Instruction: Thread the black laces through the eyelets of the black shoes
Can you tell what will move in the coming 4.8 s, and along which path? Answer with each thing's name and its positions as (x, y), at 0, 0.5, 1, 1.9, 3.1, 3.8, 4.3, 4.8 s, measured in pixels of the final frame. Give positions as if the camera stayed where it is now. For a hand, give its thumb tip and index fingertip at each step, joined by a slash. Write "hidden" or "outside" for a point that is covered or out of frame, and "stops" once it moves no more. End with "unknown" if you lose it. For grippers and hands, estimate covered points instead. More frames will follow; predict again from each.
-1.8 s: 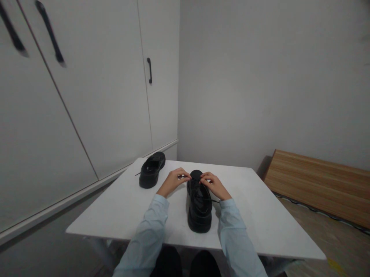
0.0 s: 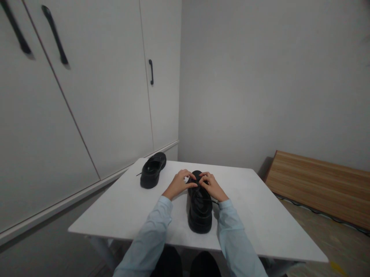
black shoelace: (198, 183) (204, 177) (209, 177) (207, 180) (203, 184) (202, 184) (198, 181) (193, 183)
left hand: (197, 186)/(195, 180) (199, 191)/(200, 173) (197, 191)/(198, 175) (197, 189)/(198, 175) (203, 189)/(203, 187) (203, 187)/(202, 188) (195, 175)/(194, 178) (183, 166)/(183, 169)
right hand: (199, 182)/(198, 185) (210, 171)/(207, 174) (231, 166)/(230, 170) (218, 170)/(216, 168) (202, 184)/(199, 177) (200, 190)/(202, 175) (202, 193)/(200, 174) (202, 193)/(199, 176)

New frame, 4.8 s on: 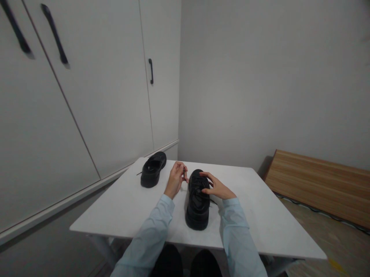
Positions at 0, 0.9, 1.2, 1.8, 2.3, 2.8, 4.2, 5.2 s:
left hand: (184, 165)/(183, 168) (180, 165)/(183, 170) (190, 169)/(189, 172) (197, 177)/(197, 178) (193, 176)/(193, 178) (192, 176)/(191, 179) (198, 177)/(197, 179) (199, 179)/(199, 179)
right hand: (202, 192)/(200, 175) (202, 184)/(200, 175) (205, 174)/(203, 176) (200, 175)/(201, 177) (203, 174)/(205, 178) (204, 176)/(206, 179) (203, 177)/(205, 179) (201, 180)/(204, 181)

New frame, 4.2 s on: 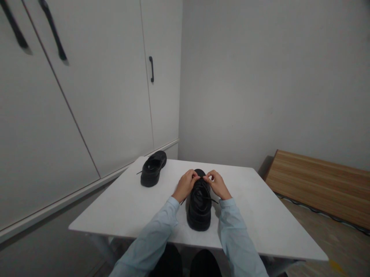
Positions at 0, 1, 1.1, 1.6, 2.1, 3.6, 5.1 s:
left hand: (198, 177)/(198, 179) (200, 179)/(199, 179) (199, 178)/(199, 180) (193, 177)/(194, 179) (192, 178)/(191, 182) (196, 178)/(195, 180) (192, 182)/(190, 183)
right hand: (204, 177)/(206, 179) (202, 180)/(205, 180) (202, 179)/(205, 182) (205, 179)/(210, 182) (206, 182)/(212, 185) (206, 180)/(209, 183) (210, 185)/(213, 186)

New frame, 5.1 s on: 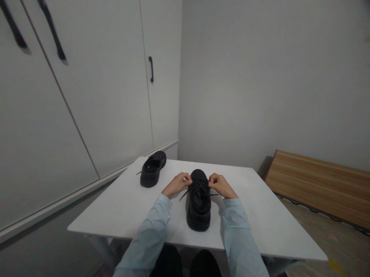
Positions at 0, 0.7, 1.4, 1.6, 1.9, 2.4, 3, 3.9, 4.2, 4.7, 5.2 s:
left hand: (192, 182)/(190, 183) (192, 181)/(191, 182) (195, 190)/(189, 192) (195, 188)/(190, 191) (197, 181)/(193, 186) (200, 184)/(198, 180) (202, 184)/(200, 183) (199, 179)/(200, 179) (192, 171)/(192, 176) (185, 166)/(186, 172) (177, 162)/(178, 168)
right hand: (210, 185)/(213, 187) (208, 182)/(214, 185) (208, 195)/(211, 197) (208, 190)/(208, 191) (205, 185)/(205, 184) (202, 182)/(201, 181) (201, 180)/(202, 180) (207, 179)/(210, 182) (213, 178)/(217, 183) (218, 171)/(219, 176) (220, 170)/(221, 178)

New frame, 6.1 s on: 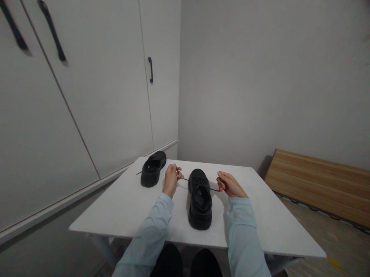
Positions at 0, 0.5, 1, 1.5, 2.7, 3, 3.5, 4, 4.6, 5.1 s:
left hand: (176, 163)/(177, 169) (184, 165)/(184, 169) (200, 182)/(197, 181) (201, 184)/(196, 183) (200, 184)/(196, 183) (200, 183)/(197, 183) (197, 186)/(196, 186) (192, 183)/(195, 181) (193, 179)/(199, 180) (198, 178)/(200, 178)
right hand: (217, 173)/(221, 180) (217, 170)/(221, 177) (207, 178)/(208, 174) (205, 189)/(209, 189) (207, 187)/(200, 189) (205, 184)/(199, 182) (205, 183)/(200, 183) (204, 179)/(200, 183) (203, 180)/(203, 186) (202, 180)/(203, 186)

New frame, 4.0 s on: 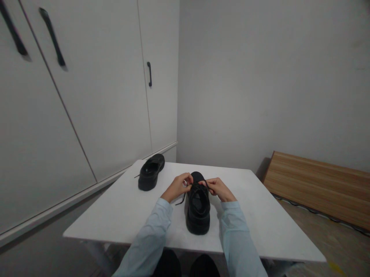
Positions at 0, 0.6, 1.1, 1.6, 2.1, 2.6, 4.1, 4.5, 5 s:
left hand: (190, 186)/(193, 185) (191, 183)/(197, 183) (196, 182)/(198, 181) (198, 182)/(198, 182) (201, 184)/(200, 185) stops
right hand: (202, 182)/(198, 186) (201, 183)/(201, 190) (200, 183)/(201, 189) (199, 185)/(196, 186) (199, 187)/(195, 185) (201, 188)/(201, 193) (203, 183)/(201, 182) (206, 189)/(206, 187) (205, 189)/(198, 189)

